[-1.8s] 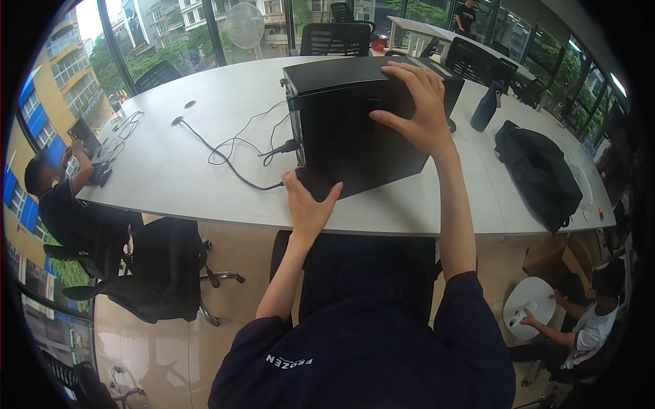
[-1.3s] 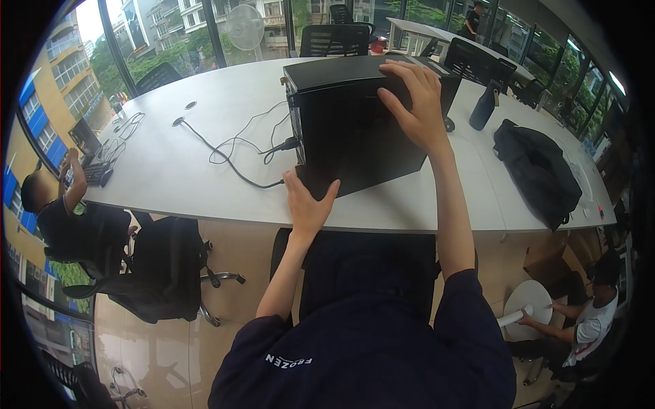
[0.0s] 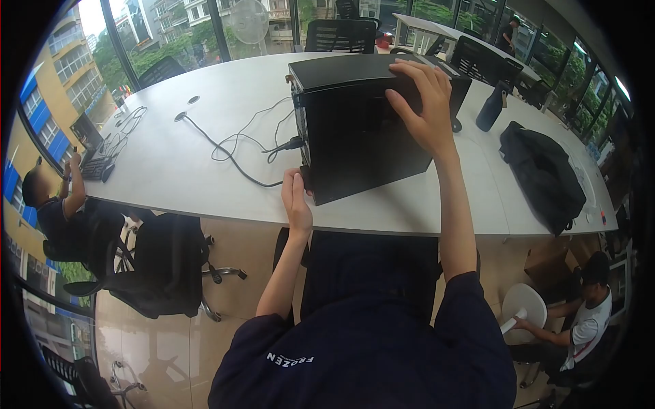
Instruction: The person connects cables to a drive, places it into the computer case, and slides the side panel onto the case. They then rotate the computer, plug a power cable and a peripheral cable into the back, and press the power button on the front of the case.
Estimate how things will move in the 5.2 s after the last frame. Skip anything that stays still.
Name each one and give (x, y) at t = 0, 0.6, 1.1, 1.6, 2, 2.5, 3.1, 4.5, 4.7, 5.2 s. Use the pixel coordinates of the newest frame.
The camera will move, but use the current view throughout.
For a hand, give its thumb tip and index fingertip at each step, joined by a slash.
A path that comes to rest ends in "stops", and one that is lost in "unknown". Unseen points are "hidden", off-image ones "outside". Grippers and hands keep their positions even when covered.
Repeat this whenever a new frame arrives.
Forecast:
left hand: (294, 174)/(306, 174) (305, 177)/(300, 158) (305, 177)/(299, 160) (302, 177)/(301, 158) (304, 177)/(303, 162) (306, 178)/(304, 167) (312, 180)/(300, 162) (352, 182)/(306, 163) (345, 178)/(305, 163) (338, 185)/(305, 164)

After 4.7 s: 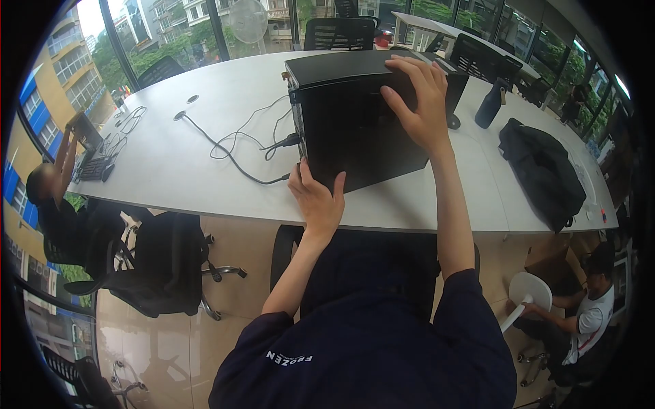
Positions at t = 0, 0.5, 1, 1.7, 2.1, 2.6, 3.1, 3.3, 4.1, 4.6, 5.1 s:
black Dell computer case: (365, 120) (368, 121) (369, 120) (370, 117) (372, 118) (352, 117) (341, 112) (340, 114) (324, 113) stops
left hand: (343, 175)/(303, 160) (336, 182)/(302, 161) (334, 184)/(303, 160) (335, 190)/(306, 170) (360, 200)/(338, 165) (325, 161)/(293, 129) (380, 199)/(327, 146) (378, 200)/(330, 149) (326, 192)/(298, 138) stops
right hand: (385, 89)/(392, 65) (381, 98)/(391, 66) (377, 104)/(392, 64) (445, 79)/(452, 55) (462, 82)/(436, 77) (443, 103)/(429, 89) (406, 136)/(408, 65) (405, 133)/(410, 70) (335, 132)/(352, 65) (331, 129)/(353, 66) unknown

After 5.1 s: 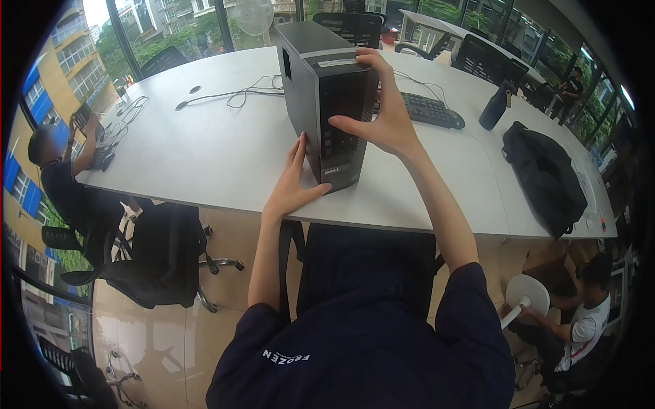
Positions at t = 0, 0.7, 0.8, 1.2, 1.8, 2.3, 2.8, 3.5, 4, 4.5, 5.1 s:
black Dell computer case: (326, 107) (325, 107) (326, 107) (325, 107) (325, 107) (325, 108) (308, 101) (287, 96) (287, 95) (287, 96) (283, 86)
black keyboard: (413, 107) (413, 107) (413, 107) (413, 107) (413, 107) (413, 107) (413, 107) (413, 107) (386, 94) (390, 104) (392, 105)

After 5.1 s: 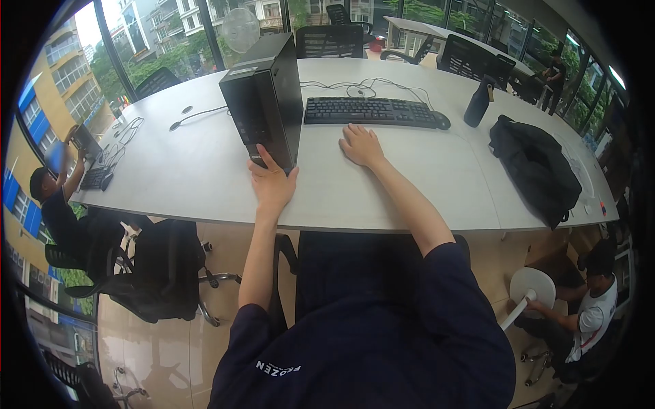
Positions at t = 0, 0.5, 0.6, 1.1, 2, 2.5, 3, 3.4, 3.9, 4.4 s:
left hand: (294, 170)/(254, 145) (293, 153)/(256, 127) (292, 151)/(255, 126) (393, 276)/(396, 264) (386, 274)/(390, 272) (383, 275)/(396, 266) stops
right hand: (342, 141)/(346, 128) (341, 141)/(346, 128) (341, 141)/(346, 129) (339, 142)/(342, 128) (237, 78)/(245, 62) stops

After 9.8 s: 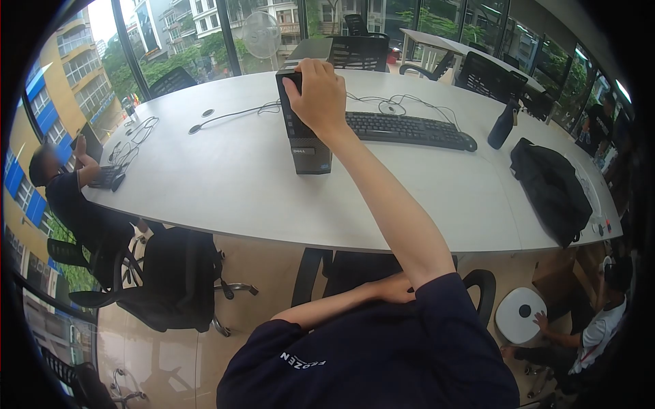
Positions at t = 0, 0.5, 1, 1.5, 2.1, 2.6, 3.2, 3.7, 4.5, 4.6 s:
right hand: (287, 81)/(299, 71) (290, 88)/(298, 72) (296, 98)/(299, 71) (297, 105)/(299, 71) (293, 104)/(299, 72) stops

